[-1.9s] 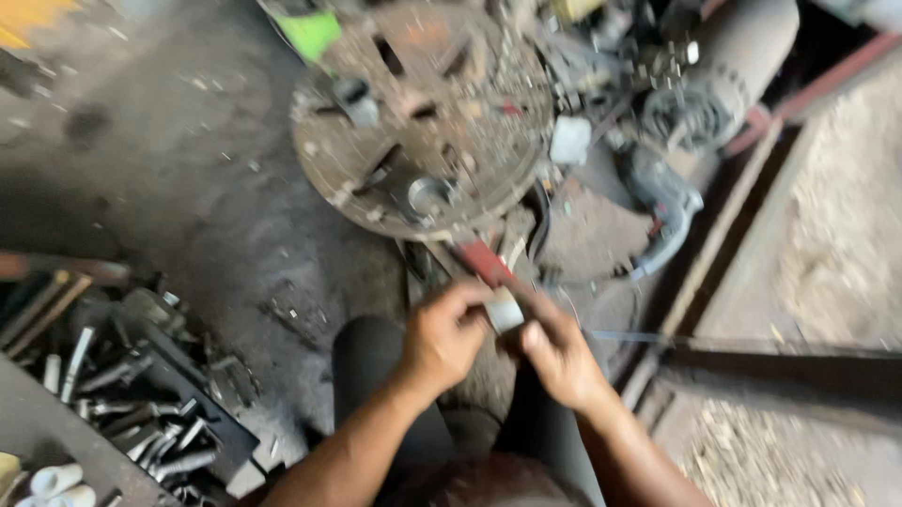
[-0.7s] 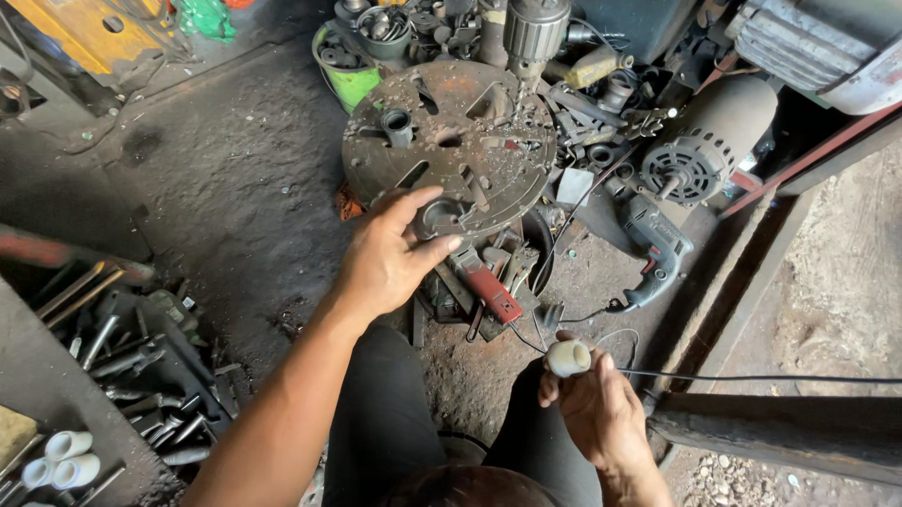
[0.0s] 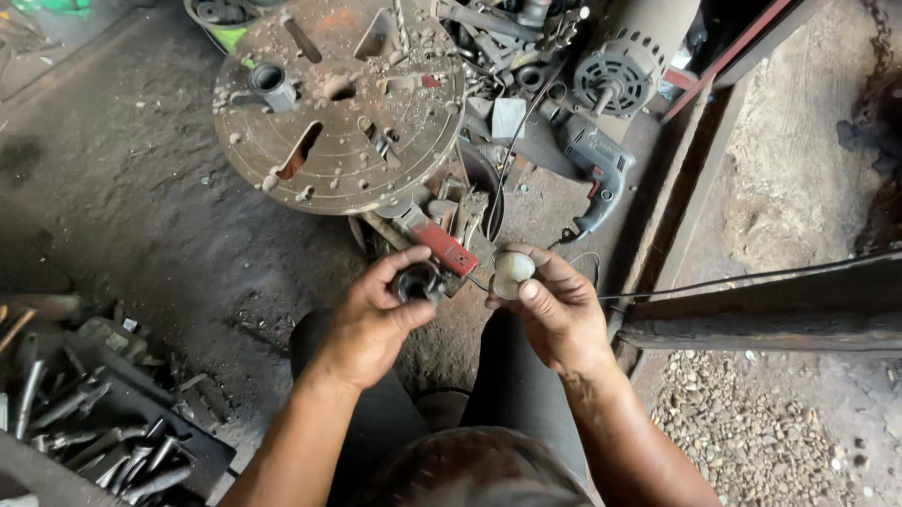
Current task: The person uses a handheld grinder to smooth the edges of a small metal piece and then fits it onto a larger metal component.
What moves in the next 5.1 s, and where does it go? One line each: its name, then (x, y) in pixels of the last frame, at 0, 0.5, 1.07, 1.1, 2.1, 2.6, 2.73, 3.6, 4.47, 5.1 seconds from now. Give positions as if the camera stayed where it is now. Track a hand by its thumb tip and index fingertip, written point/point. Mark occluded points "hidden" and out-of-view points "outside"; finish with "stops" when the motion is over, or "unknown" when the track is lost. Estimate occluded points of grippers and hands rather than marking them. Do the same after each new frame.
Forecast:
white plastic bushing: (513, 273) (480, 283) (471, 301) (472, 300) (481, 310) (482, 276) (501, 280) (507, 298) (513, 310) (506, 286)
dark metal clamp bracket: (416, 283) (461, 309) (449, 296) (450, 296) (471, 306) (477, 287) (491, 288) (501, 303) (505, 314) (499, 294)
left hand: (431, 307)/(427, 256) (483, 345)/(467, 278) (477, 340)/(470, 271) (478, 339)/(473, 268) (500, 368)/(486, 261) (495, 297)/(471, 261) (516, 319)/(490, 261) (506, 336)/(498, 269) (506, 348)/(500, 296) (493, 312)/(494, 256)
right hand: (521, 284)/(513, 245) (487, 305)/(488, 258) (483, 317)/(485, 293) (485, 317)/(487, 294) (500, 329)/(497, 287) (478, 327)/(508, 259) (506, 320)/(525, 260) (513, 334)/(522, 277) (522, 345)/(524, 293) (500, 317)/(513, 262)

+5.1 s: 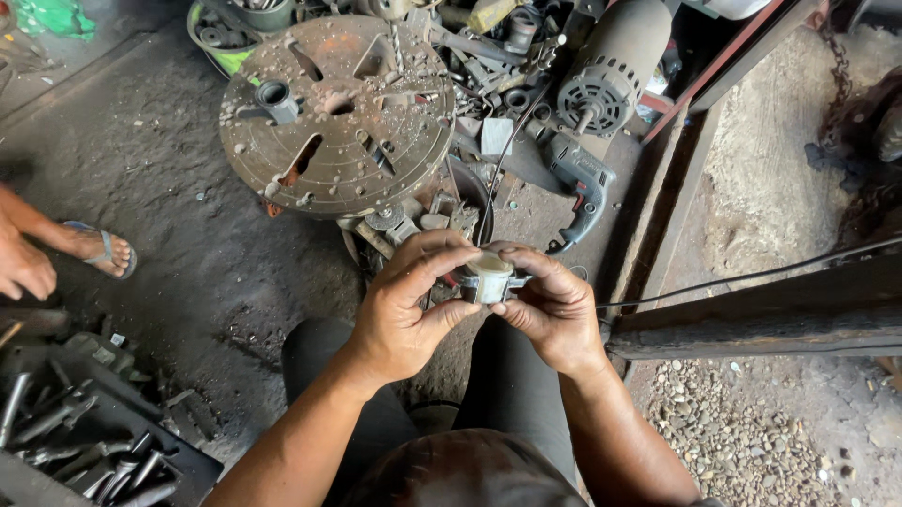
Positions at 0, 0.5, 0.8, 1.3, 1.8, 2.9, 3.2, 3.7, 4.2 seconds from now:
white plastic bushing: (490, 277) (492, 280) (494, 283) (493, 280) (497, 278) (497, 280) (494, 275) (475, 265) (487, 248)
dark metal clamp bracket: (485, 286) (491, 293) (495, 297) (494, 294) (491, 288) (490, 288) (492, 281) (457, 266) (471, 245)
left hand: (479, 300)/(479, 247) (476, 306)/(475, 246) (481, 309)/(479, 245) (485, 315)/(477, 246) (486, 314)/(473, 248) (486, 310)/(478, 248) (481, 300)/(474, 240) (454, 255)/(483, 268) (481, 290)/(448, 233)
right hand: (486, 309)/(498, 258) (491, 317)/(517, 252) (498, 318)/(524, 254) (501, 314)/(522, 253) (494, 308)/(508, 254) (499, 313)/(515, 256) (498, 312)/(514, 254) (473, 295)/(485, 224) (481, 279)/(499, 223)

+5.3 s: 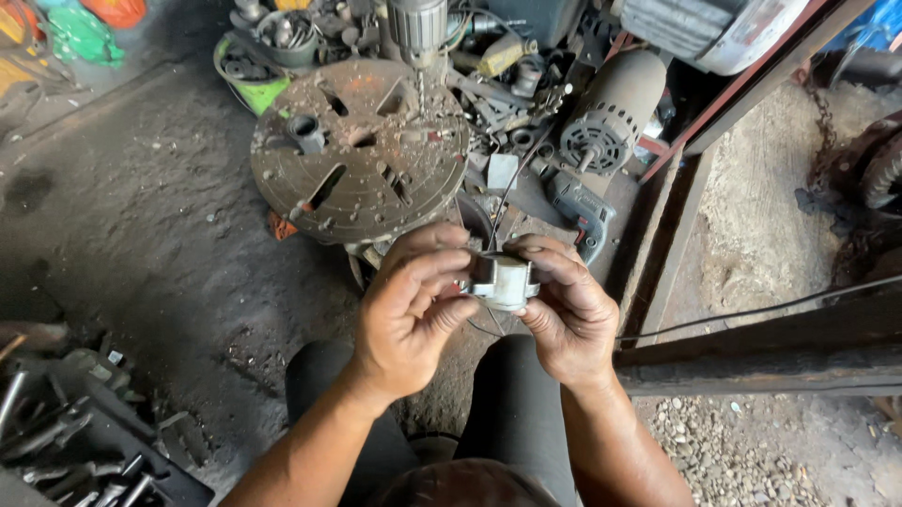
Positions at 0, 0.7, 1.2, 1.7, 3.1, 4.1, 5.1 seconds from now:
white plastic bushing: (507, 283) (502, 270) (503, 262) (540, 194) (557, 197) (514, 225) (530, 232)
dark metal clamp bracket: (496, 279) (498, 265) (498, 257) (527, 193) (541, 195) (534, 232) (514, 256)
left hand: (471, 300)/(470, 257) (502, 294)/(483, 273) (502, 281)/(483, 262) (546, 226)/(548, 182) (558, 243)/(552, 153) (502, 244)/(503, 195) (536, 282)/(519, 246)
right hand: (513, 305)/(524, 254) (508, 288)/(531, 260) (506, 279)/(530, 258) (544, 208)/(547, 180) (564, 199)/(569, 166) (521, 272)/(562, 200) (539, 252)/(563, 200)

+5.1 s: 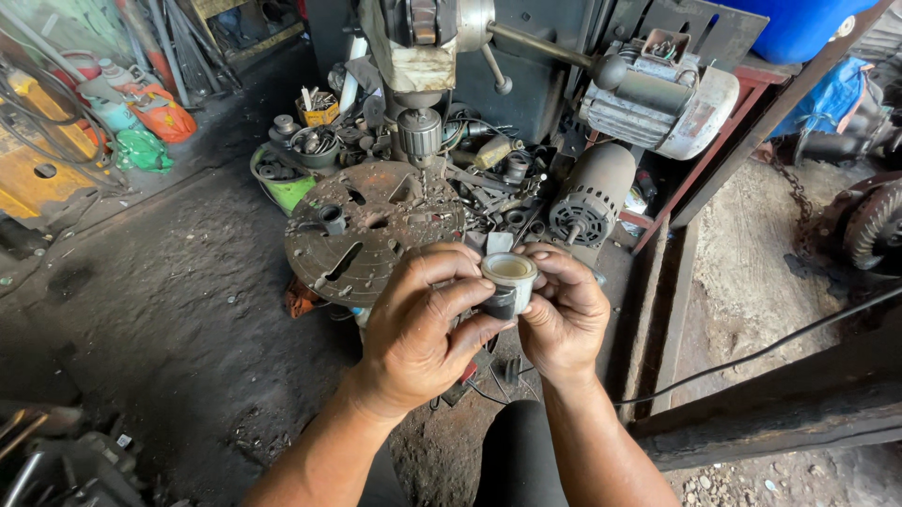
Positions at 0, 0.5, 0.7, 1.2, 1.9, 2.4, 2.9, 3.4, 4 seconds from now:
white plastic bushing: (509, 280) (502, 274) (500, 272) (501, 271) (498, 269) stops
dark metal clamp bracket: (498, 300) (494, 295) (493, 293) (495, 290) (489, 285) (484, 280) (505, 283) stops
left hand: (512, 315)/(495, 284) (500, 306)/(493, 283) (500, 308)/(491, 282) (499, 306)/(490, 278) (492, 300)/(478, 268) (485, 296)/(466, 260) stops
right hand: (520, 299)/(537, 259) (510, 292)/(524, 253) (508, 291)/(521, 251) (509, 294)/(521, 253) (513, 295)/(528, 253) (510, 295)/(540, 252) (505, 302)/(539, 268) (502, 310)/(538, 280) (504, 310)/(540, 286)

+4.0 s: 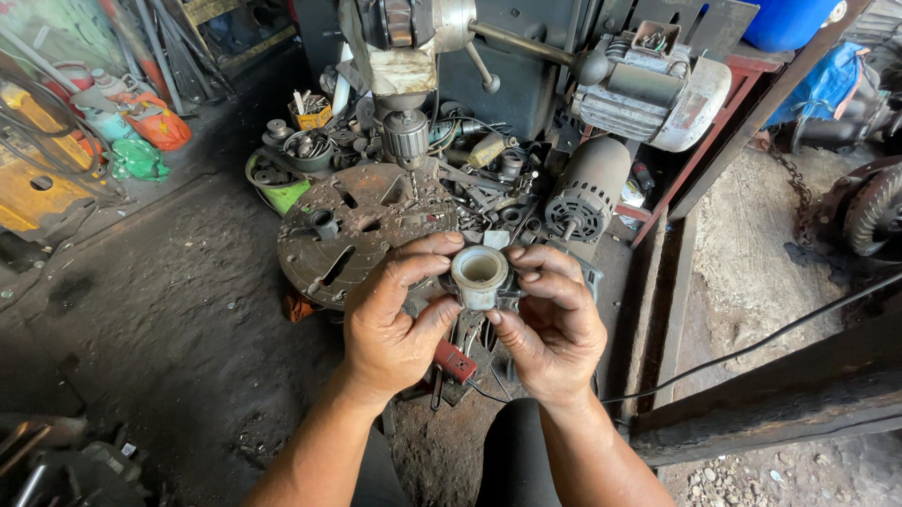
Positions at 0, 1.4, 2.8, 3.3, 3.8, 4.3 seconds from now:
white plastic bushing: (479, 275) (400, 262) (389, 262) (384, 260) stops
dark metal clamp bracket: (493, 286) (410, 269) (419, 283) (427, 282) (435, 278) (450, 271)
left hand: (466, 294)/(451, 261) (396, 279)/(387, 271) (389, 278)/(388, 236) (383, 280)/(377, 236) stops
right hand: (492, 310)/(526, 285) (405, 276)/(408, 262) (405, 266)/(407, 251) (426, 272)/(427, 252) (429, 267)/(435, 258) (449, 259)/(450, 251)

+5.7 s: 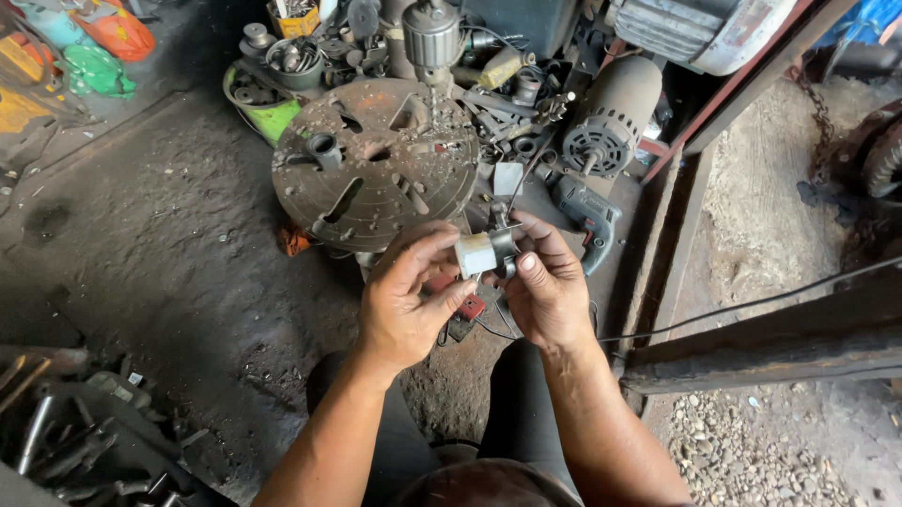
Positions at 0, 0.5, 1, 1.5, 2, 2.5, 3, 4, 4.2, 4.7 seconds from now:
white plastic bushing: (475, 255) (498, 276) (504, 283) (502, 281) (499, 278) (517, 301) (514, 289) (527, 291) (523, 291) (538, 296)
dark metal clamp bracket: (503, 244) (517, 268) (510, 279) (514, 283) (513, 287) (508, 284) (509, 283) (521, 278) (518, 279) (529, 301)
left hand: (471, 285)/(457, 235) (489, 304)/(489, 269) (495, 311)/(487, 268) (495, 312)/(485, 270) (494, 306)/(481, 265) (511, 320)/(504, 247) (506, 311)/(490, 267) (508, 322)/(509, 320) (506, 321)/(505, 320) (532, 333)/(513, 327)
right hand: (521, 256)/(514, 218) (526, 287)/(527, 238) (507, 324)/(523, 247) (516, 312)/(521, 245) (510, 313)/(518, 247) (522, 331)/(522, 257) (514, 313)/(530, 259) (516, 299)/(541, 276) (513, 295)/(538, 275) (537, 298)/(532, 256)

